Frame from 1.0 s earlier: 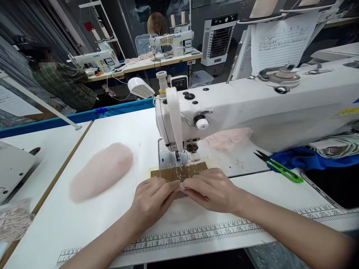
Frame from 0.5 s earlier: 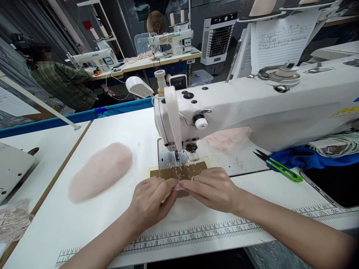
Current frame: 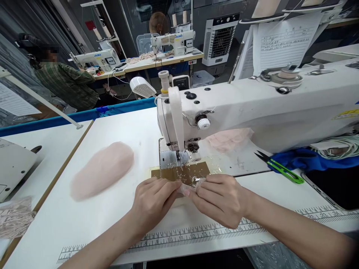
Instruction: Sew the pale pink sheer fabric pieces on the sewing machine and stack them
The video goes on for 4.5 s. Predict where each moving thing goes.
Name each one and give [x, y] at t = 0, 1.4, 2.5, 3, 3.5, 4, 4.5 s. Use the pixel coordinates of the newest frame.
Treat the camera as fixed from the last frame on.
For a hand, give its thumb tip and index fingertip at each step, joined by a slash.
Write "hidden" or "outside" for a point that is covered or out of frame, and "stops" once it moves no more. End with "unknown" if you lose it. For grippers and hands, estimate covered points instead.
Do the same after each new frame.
pale pink sheer fabric piece: [185, 193] [190, 180] [186, 182] [184, 182] [188, 181] [185, 171] [186, 164]
left hand: [177, 187]/[180, 187] [180, 179]/[186, 170] [179, 173]/[184, 165] [178, 172]/[182, 163] [179, 177]/[183, 168] [175, 167]/[180, 169] [177, 162]/[181, 169]
right hand: [195, 196]/[190, 196] [195, 163]/[191, 165] [186, 169]/[187, 166] [186, 168]/[186, 164] [187, 190]/[189, 179] [187, 176]/[188, 169] [190, 159]/[194, 166]

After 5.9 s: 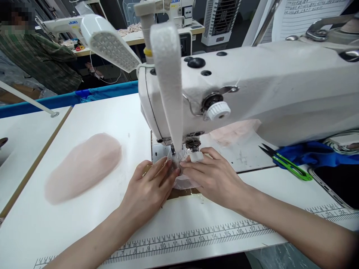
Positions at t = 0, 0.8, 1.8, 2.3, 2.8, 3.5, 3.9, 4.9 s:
pale pink sheer fabric piece: [180, 176] [178, 167] [177, 166] [175, 164] [175, 164] [177, 163] [177, 163] [175, 174]
left hand: [172, 178]/[179, 171] [169, 168]/[176, 161] [166, 168]/[175, 162] [166, 164]/[175, 158] [166, 165]/[176, 157] [167, 165]/[176, 160] [166, 165]/[176, 159] [162, 168]/[164, 157]
right hand: [190, 169]/[184, 173] [188, 162]/[181, 164] [189, 161]/[179, 165] [188, 158]/[179, 162] [188, 158]/[180, 161] [190, 156]/[182, 162] [188, 157]/[183, 162] [200, 157]/[189, 160]

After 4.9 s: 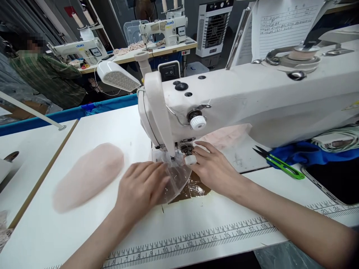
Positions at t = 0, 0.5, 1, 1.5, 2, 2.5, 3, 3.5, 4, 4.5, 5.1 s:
pale pink sheer fabric piece: [174, 178] [172, 167] [174, 168] [172, 166] [171, 166] [166, 168] [172, 165] [167, 162] [167, 162] [164, 158] [163, 160]
left hand: [162, 173]/[164, 162] [170, 172]/[176, 164] [177, 178]/[175, 163] [177, 178]/[175, 163] [177, 186]/[175, 166] [170, 175]/[173, 162] [172, 168]/[176, 165] [169, 181]/[177, 170] [169, 180]/[176, 168] [169, 176]/[176, 165] [170, 184]/[176, 174]
right hand: [197, 161]/[188, 164] [187, 173]/[177, 172] [188, 169]/[178, 162] [190, 168]/[181, 164] [187, 167]/[179, 166] [180, 165]/[176, 168] [179, 166]/[178, 168] [184, 171]/[177, 173] [185, 170]/[178, 173] [183, 165]/[178, 170] [180, 175]/[176, 171]

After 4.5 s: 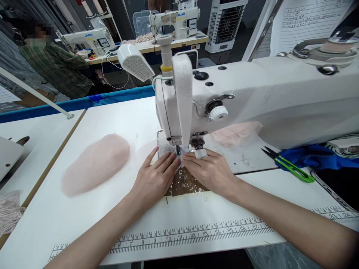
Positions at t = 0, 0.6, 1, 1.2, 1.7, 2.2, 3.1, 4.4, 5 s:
pale pink sheer fabric piece: [170, 152] [169, 153] [168, 152] [166, 148] [163, 144] [156, 159] [94, 184] [102, 168] [95, 165]
left hand: [174, 169]/[182, 160] [176, 178]/[181, 168] [175, 173]/[180, 161] [177, 171]/[180, 158] [177, 166]/[178, 150] [153, 173]/[155, 180] [52, 169]/[66, 173] [98, 183]/[94, 166] [93, 206]/[99, 195]
right hand: [189, 160]/[184, 164] [186, 169]/[182, 165] [184, 164]/[182, 161] [183, 163]/[181, 159] [185, 163]/[184, 159] [185, 177]/[171, 166] [81, 181]/[87, 187] [84, 151]/[81, 145] [151, 181]/[142, 174]

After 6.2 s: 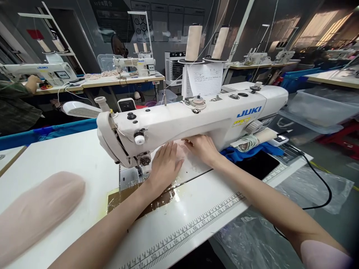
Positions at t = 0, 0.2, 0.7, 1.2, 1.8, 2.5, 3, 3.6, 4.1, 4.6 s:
pale pink sheer fabric piece: [181, 149] [182, 150] [180, 225] outside [147, 245] [131, 264] [152, 248] [141, 249] [139, 237] [136, 238]
left hand: [182, 159]/[178, 144] [181, 158]/[177, 144] [156, 219]/[159, 227] [127, 228]/[118, 258] [133, 203]/[136, 202] [128, 220]/[132, 214] [127, 226]/[139, 214] [137, 204]/[136, 207] [128, 209]/[133, 202] [130, 217]/[133, 198]
right hand: [188, 142]/[183, 140] [186, 155]/[184, 157] [161, 230]/[185, 217] [138, 251]/[159, 236] [147, 214]/[143, 208] [140, 234]/[138, 225] [132, 219]/[138, 218] [134, 201]/[142, 202] [134, 202]/[142, 198] [132, 208]/[141, 209]

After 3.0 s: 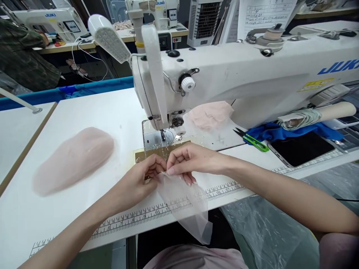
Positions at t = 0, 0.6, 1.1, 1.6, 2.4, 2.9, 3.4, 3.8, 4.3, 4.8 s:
pale pink sheer fabric piece: [184, 200] [174, 199] [170, 190] [168, 190] [168, 184] stops
left hand: [157, 180]/[167, 172] [167, 163]/[165, 166] [157, 166]/[161, 161] [162, 172]/[163, 158] [165, 163]/[164, 167] [160, 160]/[165, 159] [162, 163]/[170, 158] [160, 161]/[166, 158] stops
right hand: [167, 174]/[169, 175] [167, 159]/[171, 162] [165, 161]/[171, 159] [162, 166]/[170, 168] [165, 158]/[168, 161] [170, 161]/[167, 158] [170, 161]/[168, 162] [169, 161]/[166, 159] [170, 162]/[167, 160] [171, 161]/[168, 157]

